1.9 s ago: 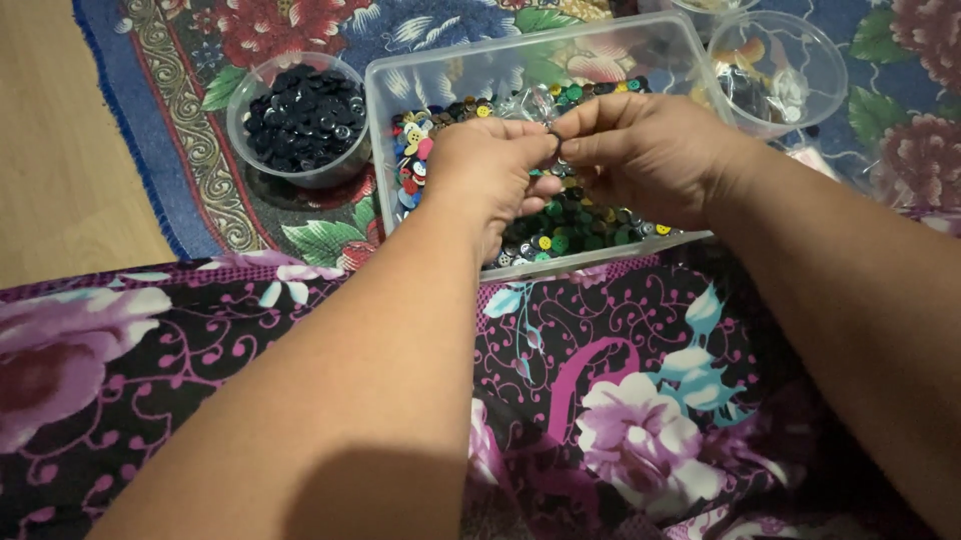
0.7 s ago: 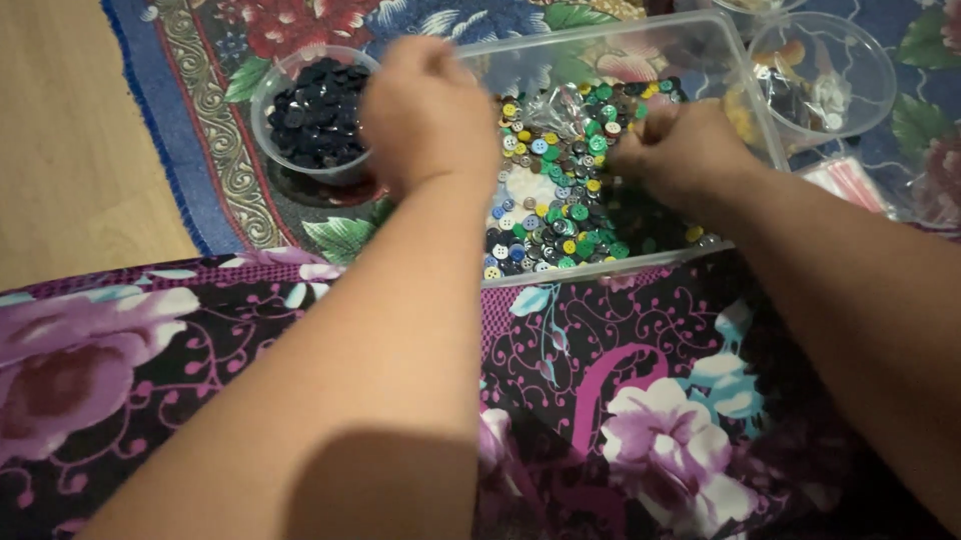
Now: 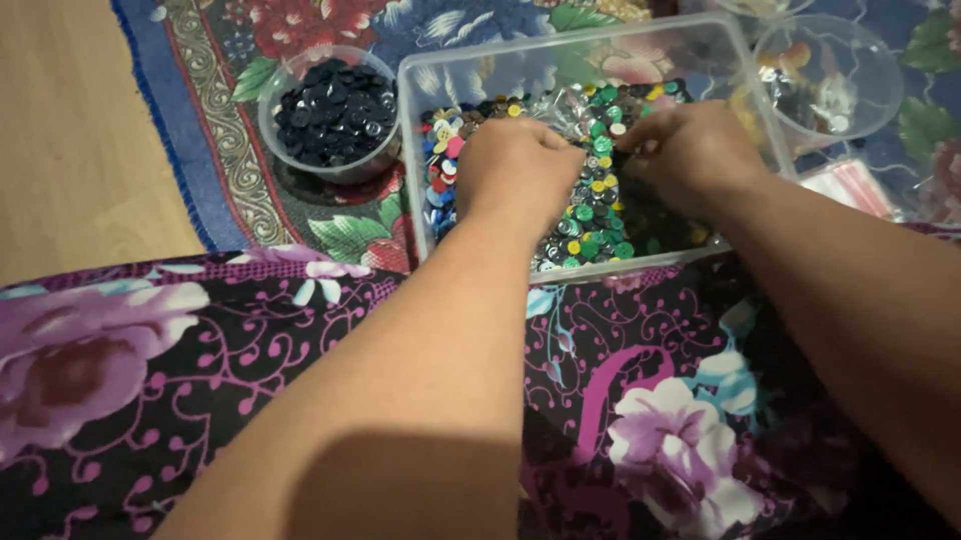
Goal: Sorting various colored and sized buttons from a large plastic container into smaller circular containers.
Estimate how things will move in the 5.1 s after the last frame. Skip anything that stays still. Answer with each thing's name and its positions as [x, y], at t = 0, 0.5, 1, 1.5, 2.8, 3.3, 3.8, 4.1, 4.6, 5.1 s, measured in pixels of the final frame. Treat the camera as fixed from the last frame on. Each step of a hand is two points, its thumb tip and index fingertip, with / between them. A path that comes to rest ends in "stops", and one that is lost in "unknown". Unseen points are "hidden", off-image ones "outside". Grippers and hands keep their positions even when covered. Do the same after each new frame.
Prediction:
left hand: [564, 159]/[564, 179] [566, 155]/[567, 171] [421, 79]/[422, 68] [331, 96]/[347, 91] [413, 70]/[432, 89] [476, 112]/[490, 122] [501, 162]/[504, 170] [496, 165]/[503, 173] [546, 131]/[539, 114] [436, 80]/[451, 76]
right hand: [641, 169]/[627, 148] [607, 138]/[610, 142] [591, 219]/[582, 226] [683, 164]/[665, 133] [583, 234]/[545, 237] [570, 169]/[545, 152] [563, 168]/[554, 170] [572, 136]/[573, 144] [568, 133]/[565, 145] [552, 174]/[538, 176]

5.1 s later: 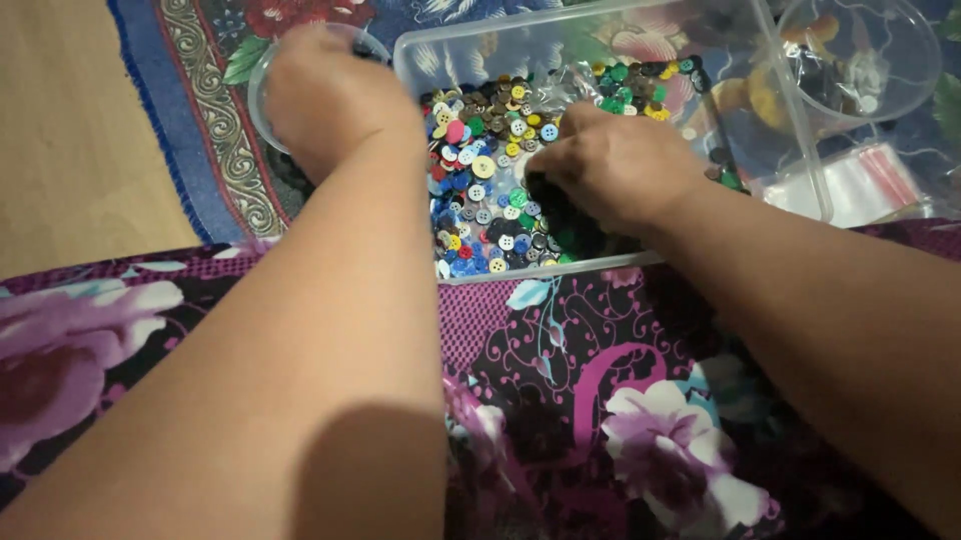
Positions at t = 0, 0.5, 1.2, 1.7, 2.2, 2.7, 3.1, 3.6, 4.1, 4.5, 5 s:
left hand: [433, 71]/[448, 67] [432, 88]/[437, 88] [519, 207]/[514, 185] [491, 152]/[496, 146] [367, 103]/[373, 103] [376, 100]/[384, 101] [509, 166]/[507, 166] [413, 132]/[405, 143] [333, 117]/[339, 127] [463, 129]/[473, 136] [406, 116]/[414, 127]
right hand: [554, 170]/[540, 171] [545, 188]/[549, 184] [586, 178]/[598, 191] [594, 168]/[588, 177] [587, 190]/[578, 181] [575, 203]/[564, 194] [551, 170]/[556, 180] [552, 201]/[550, 186] [535, 211]/[545, 203] [541, 151]/[547, 166] [533, 238]/[529, 247]

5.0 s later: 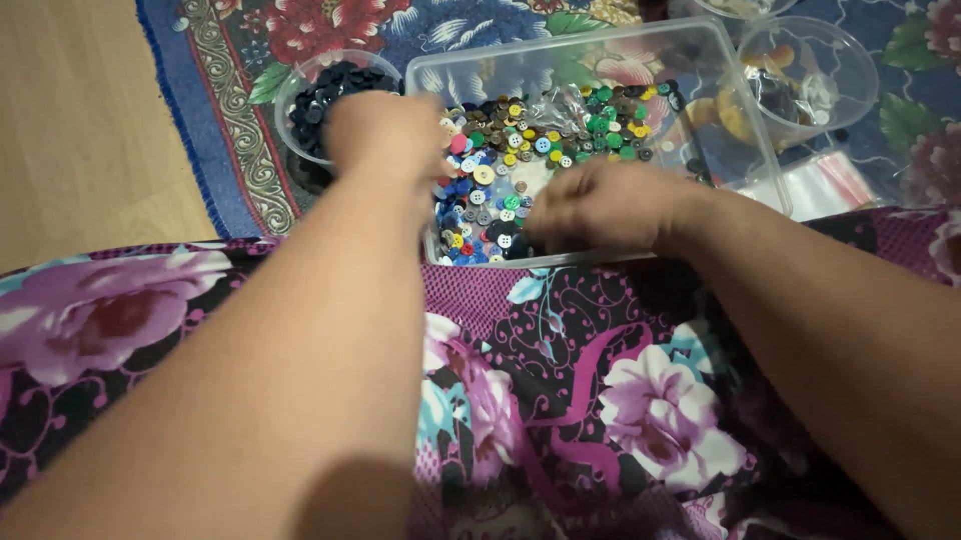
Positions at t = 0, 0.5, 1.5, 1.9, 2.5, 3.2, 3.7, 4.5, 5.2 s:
left hand: [427, 113]/[433, 125] [341, 123]/[368, 108] [498, 224]/[493, 220] [539, 189]/[530, 210] [458, 112]/[458, 135] [444, 110]/[463, 112] [504, 223]/[495, 205] [481, 153]/[478, 167] [414, 106]/[434, 108]
right hand: [541, 226]/[537, 235] [653, 149]/[641, 143] [631, 197]/[645, 182] [589, 165]/[595, 171] [623, 174]/[624, 177] [595, 223]/[598, 209] [584, 220]/[587, 211] [571, 182]/[572, 185] [614, 218]/[624, 200]

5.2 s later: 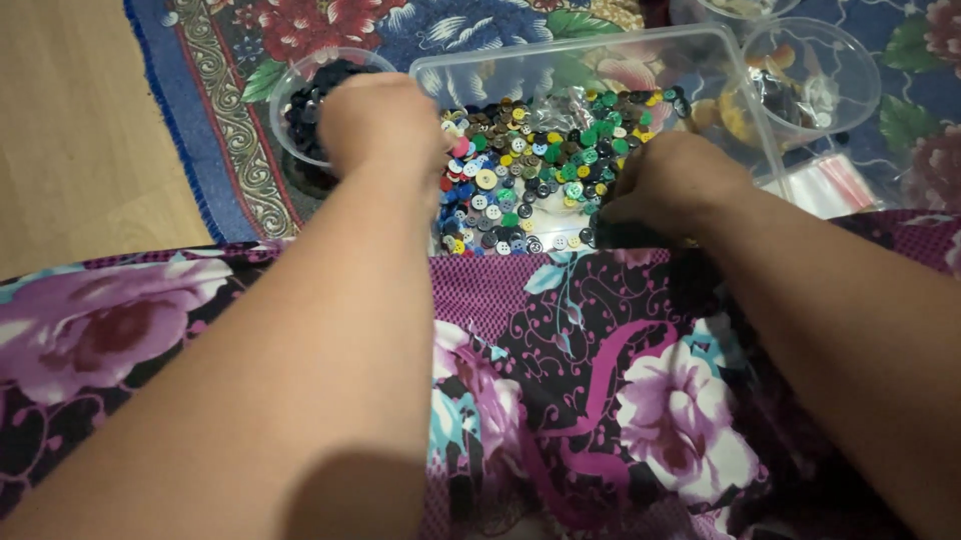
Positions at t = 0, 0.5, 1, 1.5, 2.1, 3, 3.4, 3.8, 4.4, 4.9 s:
left hand: [410, 105]/[431, 107] [537, 189]/[540, 207] [460, 121]/[453, 129] [385, 101]/[411, 107] [537, 214]/[524, 207] [370, 108]/[378, 118] [417, 107]/[438, 104] [528, 153]/[525, 173] [370, 101]/[388, 113] [359, 110]/[376, 110]
right hand: [613, 219]/[622, 201] [577, 174]/[577, 189] [612, 166]/[608, 162] [598, 207]/[597, 187] [575, 159]/[575, 171] [558, 201]/[554, 184] [553, 208]/[558, 202] [552, 162]/[553, 163] [583, 190]/[546, 171] [553, 211]/[536, 212]

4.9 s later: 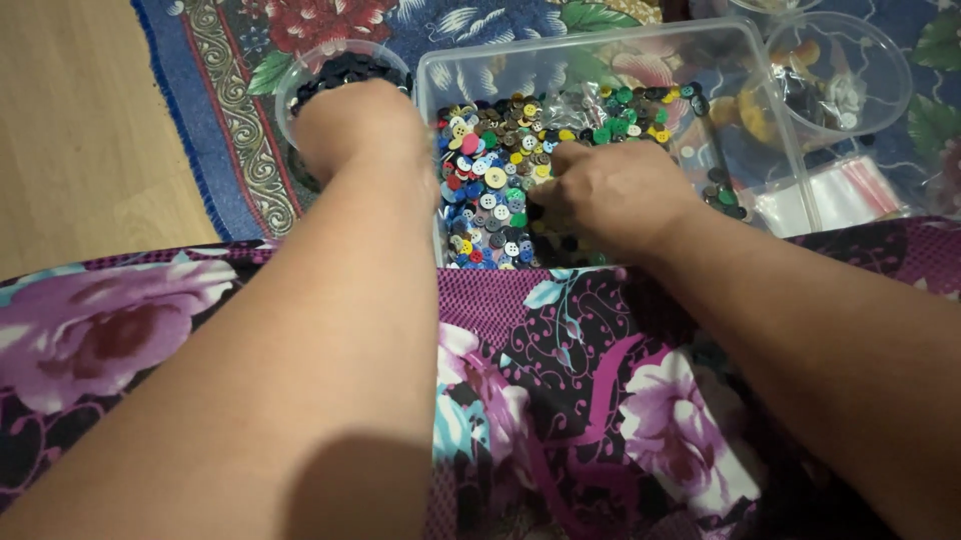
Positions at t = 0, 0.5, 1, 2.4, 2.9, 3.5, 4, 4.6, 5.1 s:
left hand: [365, 100]/[382, 101] [509, 179]/[504, 190] [508, 217]/[504, 210] [516, 201]/[505, 203] [519, 199]/[516, 200] [437, 85]/[439, 108] [437, 95]/[444, 118] [517, 210]/[510, 211] [520, 172]/[509, 176]
right hand: [561, 207]/[544, 208] [564, 205]/[579, 213] [562, 188]/[569, 189] [636, 165]/[619, 152] [597, 172]/[594, 163] [587, 189]/[566, 168] [564, 192]/[557, 193] [579, 187]/[572, 177] [559, 168]/[559, 174]

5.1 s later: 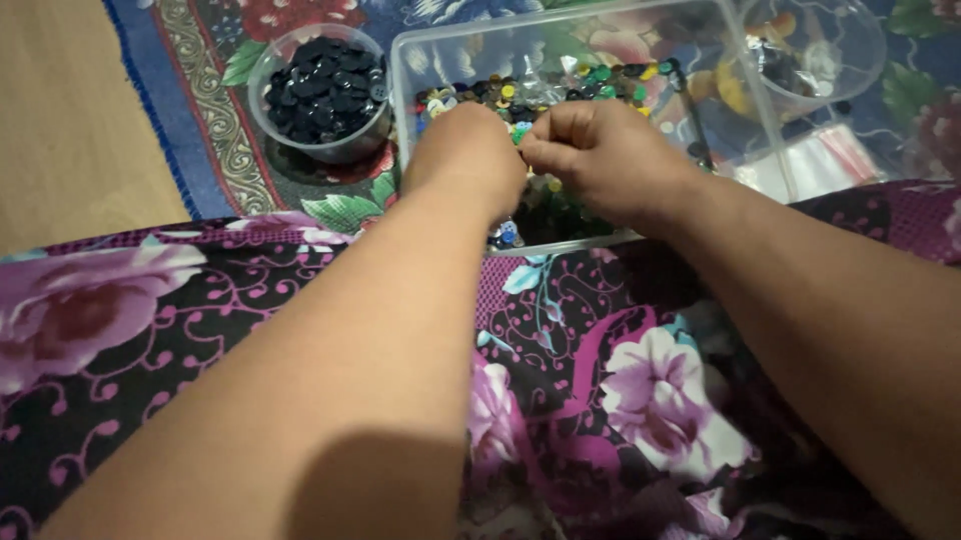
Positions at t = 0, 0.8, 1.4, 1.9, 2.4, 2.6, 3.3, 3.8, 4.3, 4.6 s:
left hand: [492, 163]/[483, 168] [398, 125]/[412, 124] [527, 142]/[526, 161] [486, 167]/[493, 183] [352, 75]/[380, 80] [409, 81]/[428, 87] [492, 158]/[482, 174] [494, 176]/[492, 185] [466, 189]/[482, 186] [507, 168]/[496, 172]
right hand: [531, 158]/[532, 164] [611, 180]/[615, 167] [587, 119]/[591, 131] [622, 147]/[613, 132] [580, 176]/[576, 160] [579, 174]/[567, 162] [599, 152]/[592, 145] [573, 182]/[574, 180] [566, 120]/[568, 138] [561, 130]/[560, 140]

